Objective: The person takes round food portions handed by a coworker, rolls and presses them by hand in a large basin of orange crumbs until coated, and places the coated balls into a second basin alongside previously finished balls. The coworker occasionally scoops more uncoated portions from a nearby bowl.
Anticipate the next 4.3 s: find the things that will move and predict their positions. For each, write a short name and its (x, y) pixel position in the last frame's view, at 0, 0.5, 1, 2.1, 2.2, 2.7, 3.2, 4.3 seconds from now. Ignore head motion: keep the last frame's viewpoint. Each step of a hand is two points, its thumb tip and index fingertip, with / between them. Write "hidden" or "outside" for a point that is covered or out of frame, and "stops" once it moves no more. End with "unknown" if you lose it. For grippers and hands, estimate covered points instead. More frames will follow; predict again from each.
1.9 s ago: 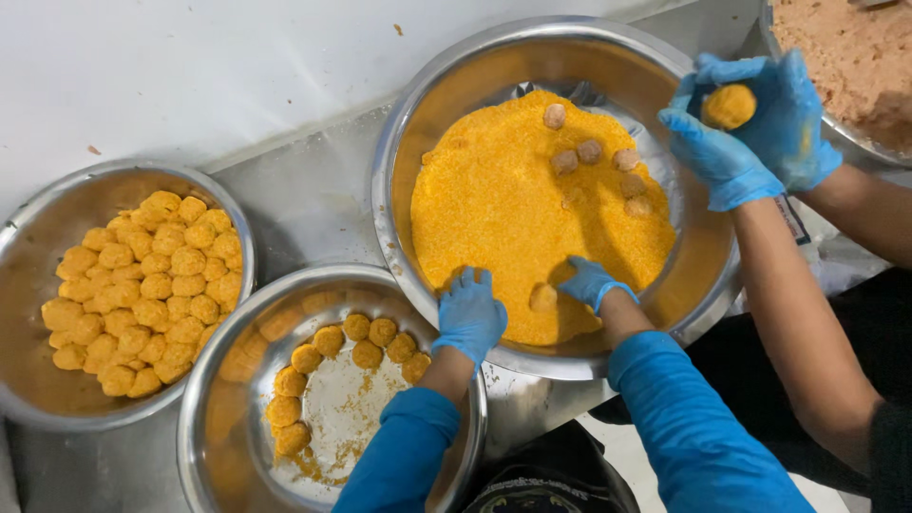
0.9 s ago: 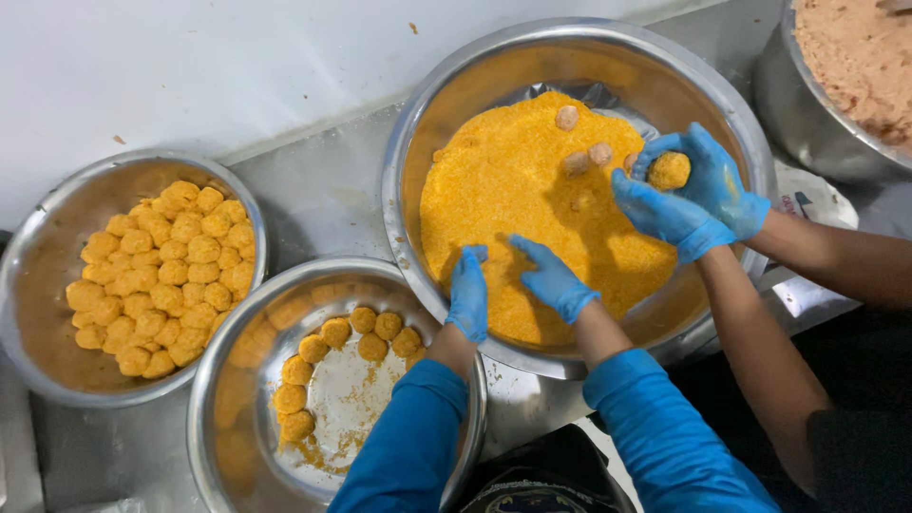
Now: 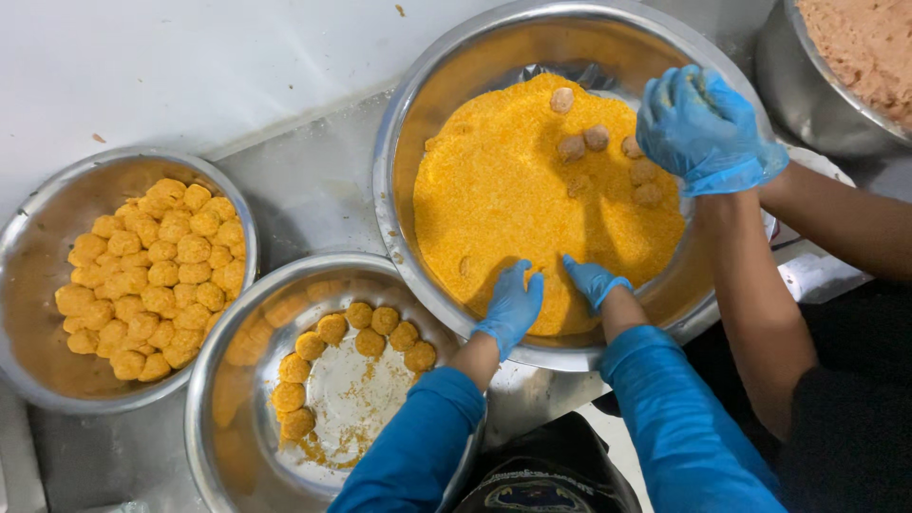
crumb-coated food ball: hidden hidden (524, 274) (550, 252) (560, 252) (562, 248) (572, 242) hidden
left hand: (540, 273)/(528, 261) (514, 263)/(519, 260) (499, 242)/(520, 247) (523, 222)/(548, 226) (547, 222)/(563, 230) (537, 221)/(564, 228) (543, 217)/(572, 227) (604, 219)/(597, 216)
right hand: (616, 129)/(617, 135) (518, 284)/(546, 248) (528, 288)/(527, 259) (583, 232)/(563, 225) (611, 229)/(568, 221) (608, 227)/(579, 218) (595, 229)/(575, 228) (622, 219)/(592, 219)

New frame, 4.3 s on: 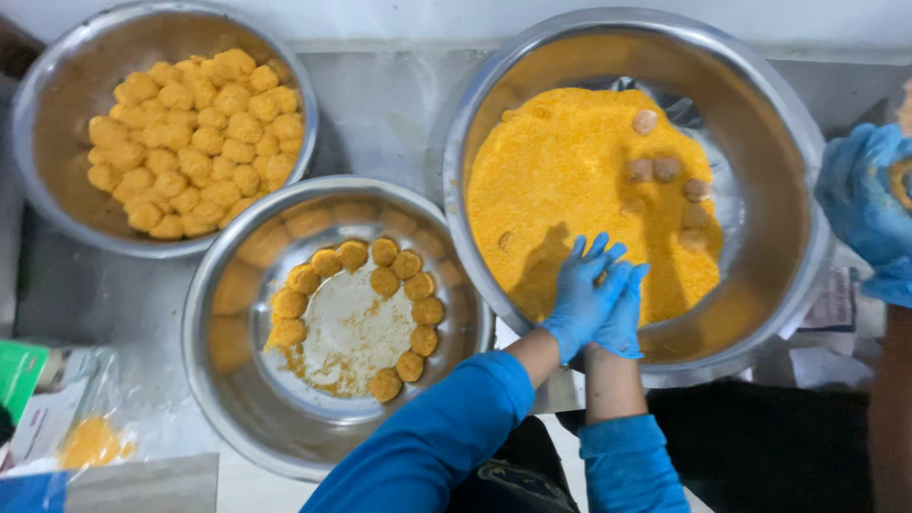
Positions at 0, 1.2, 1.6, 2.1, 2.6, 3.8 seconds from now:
crumb-coated food ball: (509, 239) (509, 239) (509, 239) (534, 215) (525, 261) (576, 271)
left hand: (628, 266)/(622, 260) (346, 333)/(343, 341) (449, 290)/(464, 288) (441, 220)/(461, 214) (506, 229)/(505, 224) (546, 232)/(570, 253)
right hand: (643, 270)/(614, 259) (563, 274)/(566, 273) (520, 293)/(549, 271) (503, 235)/(521, 206) (512, 265)/(513, 251) (630, 264)/(591, 242)

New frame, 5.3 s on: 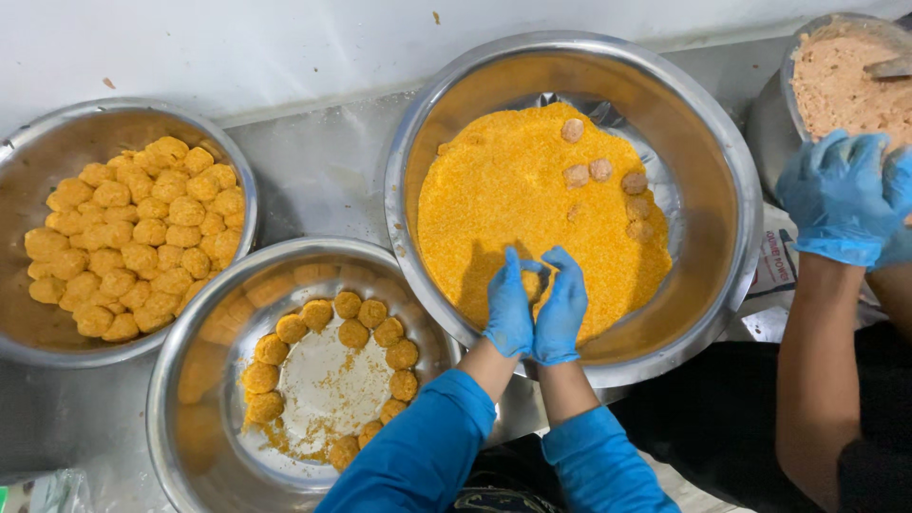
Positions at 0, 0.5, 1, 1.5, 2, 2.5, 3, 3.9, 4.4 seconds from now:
crumb-coated food ball: (532, 284) (546, 290) (538, 288) (415, 351) (311, 448) (318, 458) stops
crumb-coated food ball: (576, 214) (576, 214) (576, 214) (576, 214) (576, 214) (576, 214) (575, 213) (575, 210) (543, 275)
left hand: (510, 251)/(538, 265) (532, 256)/(554, 266) (524, 259)/(546, 260) (416, 307)/(444, 329) (318, 418)/(312, 420) (412, 429)/(411, 437) (493, 413)/(504, 416) (448, 419)/(454, 419) (533, 283)/(539, 283)
right hand: (566, 275)/(543, 266) (584, 275)/(559, 264) (622, 258)/(589, 255) (560, 271)/(553, 276) (549, 278)/(545, 282) (510, 320)/(520, 280) (522, 298)/(526, 284) (551, 218)/(581, 196) (538, 252)/(537, 244)

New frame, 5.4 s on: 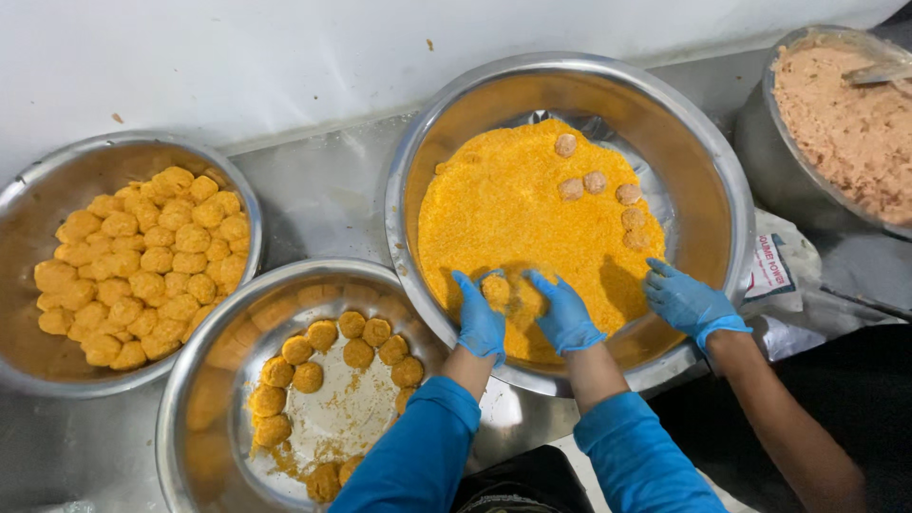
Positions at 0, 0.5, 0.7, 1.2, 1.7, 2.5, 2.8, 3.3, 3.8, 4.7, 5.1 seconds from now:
crumb-coated food ball: (496, 291) (514, 298) (506, 300) (508, 303) (512, 300) (514, 303) (534, 311) (546, 312) (548, 307) (563, 304) (556, 301)
left hand: (455, 274)/(493, 263) (484, 274)/(515, 270) (479, 270)/(510, 281) (477, 274)/(511, 274) (483, 276)/(514, 272) (478, 278)/(511, 277) (501, 284)/(520, 274) (523, 289)/(538, 270) (528, 281)/(534, 262) (541, 265)/(573, 277) (531, 273)/(545, 256)
right hand: (534, 270)/(529, 265) (527, 271)/(514, 276) (556, 284)/(529, 275) (531, 283)/(508, 288) (537, 282)/(515, 279) (536, 292)/(516, 290) (558, 279)/(524, 283) (570, 283)/(537, 286) (575, 271)/(541, 275) (617, 269)/(581, 259) (591, 279)/(557, 269)

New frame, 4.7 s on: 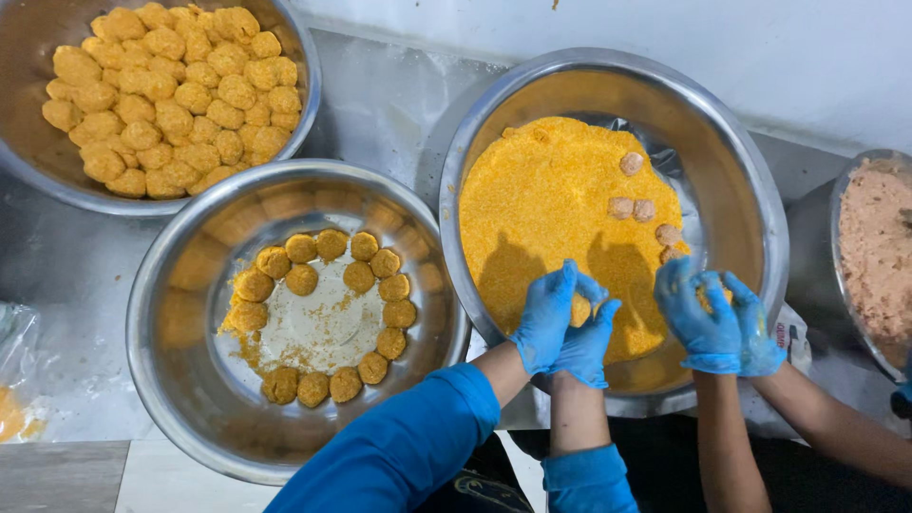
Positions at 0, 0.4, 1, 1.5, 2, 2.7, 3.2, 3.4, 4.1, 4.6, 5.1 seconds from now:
crumb-coated food ball: (580, 308) (577, 303) (551, 323) (353, 327) (303, 348) stops
crumb-coated food ball: hidden hidden hidden hidden (608, 257) (607, 263) (581, 268) (570, 270) (531, 277) (522, 289) (538, 297)
left hand: (572, 264)/(593, 288) (555, 268)/(572, 258) (541, 281)/(565, 298) (365, 297)/(371, 317) (426, 331)/(428, 323) (508, 311)/(508, 299) (507, 306)/(494, 267) (514, 265)/(502, 261) (493, 243)/(515, 255) (493, 254)/(516, 268) (511, 253)/(544, 264)
right hand: (636, 297)/(604, 275) (614, 296)/(581, 274) (623, 321)/(597, 299) (522, 331)/(528, 323) (511, 325)/(525, 312) (605, 248)/(604, 240) (543, 260)/(557, 251) (543, 272)/(546, 256) (545, 281)/(544, 264) (559, 279)/(539, 268) (556, 274)/(536, 270)

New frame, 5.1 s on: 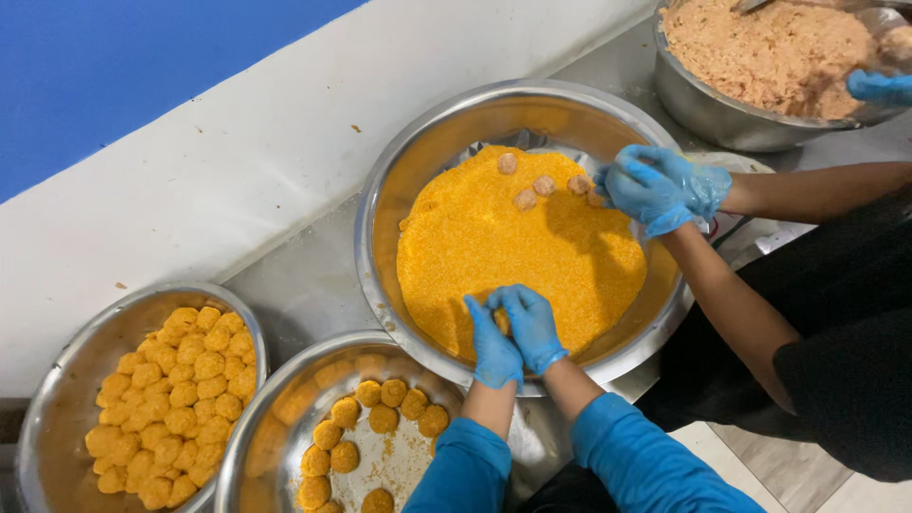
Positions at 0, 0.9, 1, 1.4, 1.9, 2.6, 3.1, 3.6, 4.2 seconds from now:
crumb-coated food ball: (502, 319) (525, 322) (523, 321) (514, 319) (515, 319) (377, 469) (357, 502) outside outside
left hand: (466, 301)/(500, 285) (488, 301)/(508, 288) (485, 299)/(519, 290) (482, 299)/(514, 285) (486, 298)/(517, 285) (380, 445)/(392, 440) (339, 456)/(341, 454) (492, 323)/(485, 314) (483, 339)/(473, 329)
right hand: (510, 287)/(499, 295) (547, 279)/(520, 297) (526, 291)/(516, 293) (529, 280)/(512, 291) (520, 291)/(514, 307) (554, 334)/(546, 329) (557, 336)/(552, 330) (521, 335)/(523, 278) (524, 224)/(515, 224)

